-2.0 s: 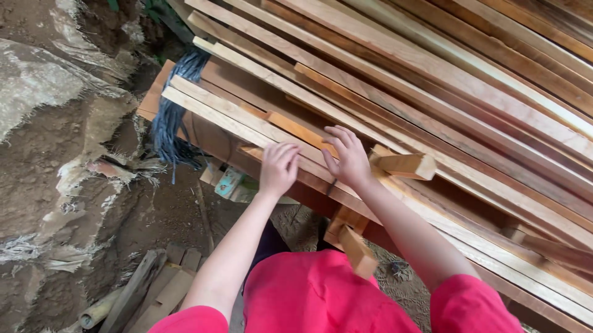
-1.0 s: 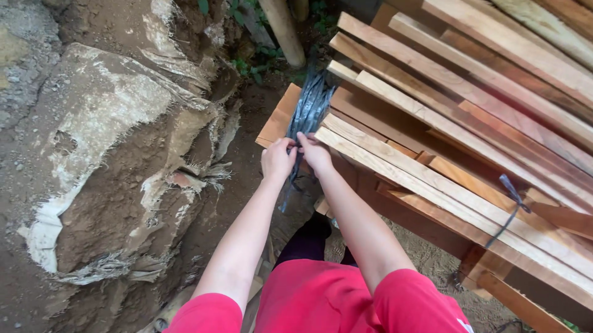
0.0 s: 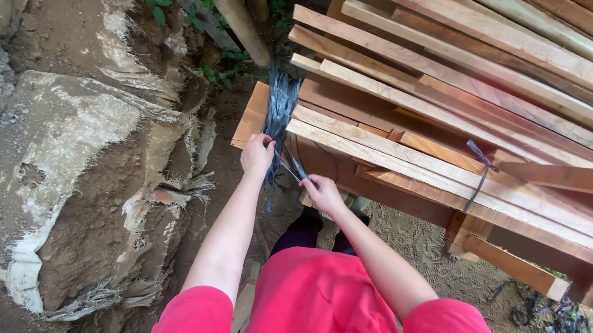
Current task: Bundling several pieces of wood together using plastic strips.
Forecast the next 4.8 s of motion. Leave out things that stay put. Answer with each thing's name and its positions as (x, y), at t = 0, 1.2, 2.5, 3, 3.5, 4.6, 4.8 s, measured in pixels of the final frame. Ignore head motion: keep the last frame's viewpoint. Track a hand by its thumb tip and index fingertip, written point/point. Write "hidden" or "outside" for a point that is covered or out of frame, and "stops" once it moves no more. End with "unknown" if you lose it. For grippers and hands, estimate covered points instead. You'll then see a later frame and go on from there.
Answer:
black plastic strip: (298, 169) (423, 189) outside outside (546, 314) (561, 211) (561, 211)
left hand: (274, 145)/(272, 144) (383, 213)/(377, 206) outside outside (583, 232)/(575, 215) (585, 228)/(556, 221) (589, 222)/(573, 224)
right hand: (305, 182)/(303, 189) (424, 201)/(410, 199) outside outside (569, 291)/(554, 288) (542, 272)/(531, 275) (529, 277)/(522, 280)

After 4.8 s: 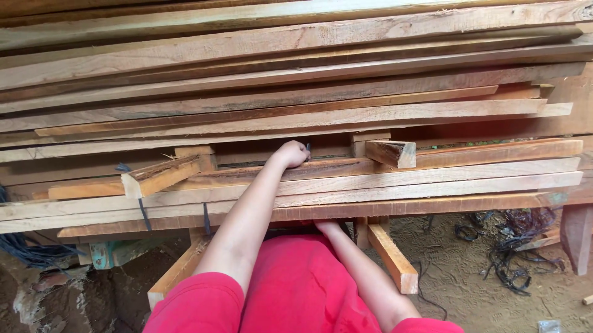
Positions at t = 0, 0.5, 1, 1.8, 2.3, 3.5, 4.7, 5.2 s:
black plastic strip: (307, 148) (304, 137) (308, 151) (309, 162) (318, 158) (317, 152) (313, 151) (316, 147)
left hand: (310, 154)/(308, 159) (300, 146)/(304, 148) (305, 160)/(304, 155) (304, 165)/(305, 160) (298, 150)/(304, 156) (309, 118)/(315, 127) (317, 147)/(319, 148) (316, 140)/(317, 153)
right hand: (311, 221)/(318, 223) (312, 213)/(314, 225) (318, 202)/(319, 219) (309, 207)/(313, 219) (321, 138)/(317, 135) (325, 178)/(319, 175) (307, 156)/(305, 160) (317, 147)/(310, 160)

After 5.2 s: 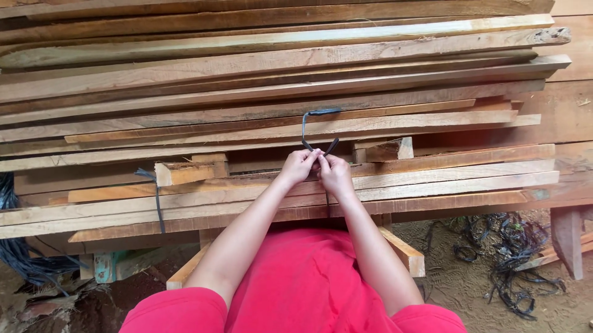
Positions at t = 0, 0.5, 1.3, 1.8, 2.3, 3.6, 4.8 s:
left hand: (321, 150)/(322, 163) (321, 160)/(322, 161) (316, 151)/(319, 151) (317, 153)/(318, 154) (318, 155)/(316, 156) (316, 142)/(320, 149) (315, 155)/(319, 163)
right hand: (322, 157)/(316, 169) (325, 156)/(323, 162) (323, 149)/(320, 156) (320, 155)/(323, 154) (320, 160)/(318, 159) (322, 168)/(318, 174) (323, 170)/(315, 180)

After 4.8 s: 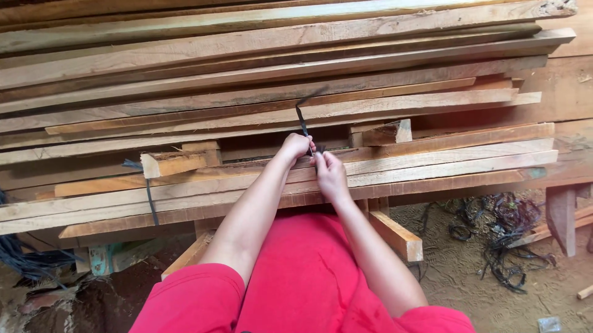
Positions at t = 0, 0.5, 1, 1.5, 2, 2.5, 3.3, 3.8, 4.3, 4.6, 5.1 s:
black plastic strip: (312, 153) (314, 162) (315, 163) (316, 161) (317, 164) (317, 166) (315, 165) (310, 158) (311, 157) (319, 158) (314, 153)
left hand: (310, 139)/(315, 147) (311, 138)/(315, 149) (313, 149)/(315, 157) (317, 146)/(319, 148) (318, 161)/(318, 157) (319, 164)/(316, 158) (319, 159)/(316, 156) (312, 138)/(318, 146) (310, 146)/(313, 147) (304, 139)/(307, 147) (308, 135)/(310, 142)
right hand: (318, 154)/(310, 165) (313, 181)/(310, 185) (313, 178)/(311, 184) (313, 182)/(312, 184) (316, 181)/(313, 187) (317, 175)/(317, 167) (315, 177)/(315, 178) (311, 168)/(313, 173) (317, 164)/(315, 169) (326, 150)/(319, 152) (317, 148)/(318, 151)

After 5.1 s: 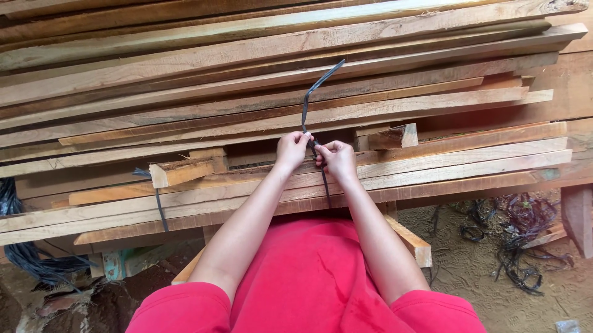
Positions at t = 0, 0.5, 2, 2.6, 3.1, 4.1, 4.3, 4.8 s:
left hand: (309, 135)/(311, 142) (307, 149)/(321, 145) (315, 156)/(315, 156) (316, 154)/(316, 153) (319, 152)/(317, 150) (314, 152)/(316, 149) stops
right hand: (318, 148)/(320, 151) (317, 149)/(313, 153) (319, 156)/(315, 150) (321, 155)/(319, 152) (323, 157)/(322, 161) (319, 163)/(319, 161) (320, 165)/(319, 161) (320, 160)/(320, 156)

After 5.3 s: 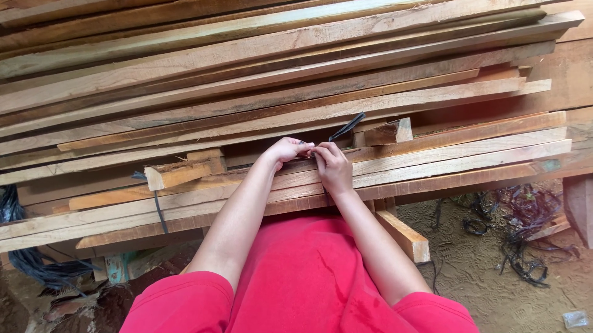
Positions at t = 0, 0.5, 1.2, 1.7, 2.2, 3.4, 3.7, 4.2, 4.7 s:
right hand: (316, 153)/(311, 150) (316, 170)/(313, 170) (311, 173)/(314, 166) (311, 167)/(315, 168) (312, 162)/(312, 166) (316, 164)/(314, 163) (315, 157)/(313, 162) (307, 154)/(314, 166) (308, 173)/(314, 177)

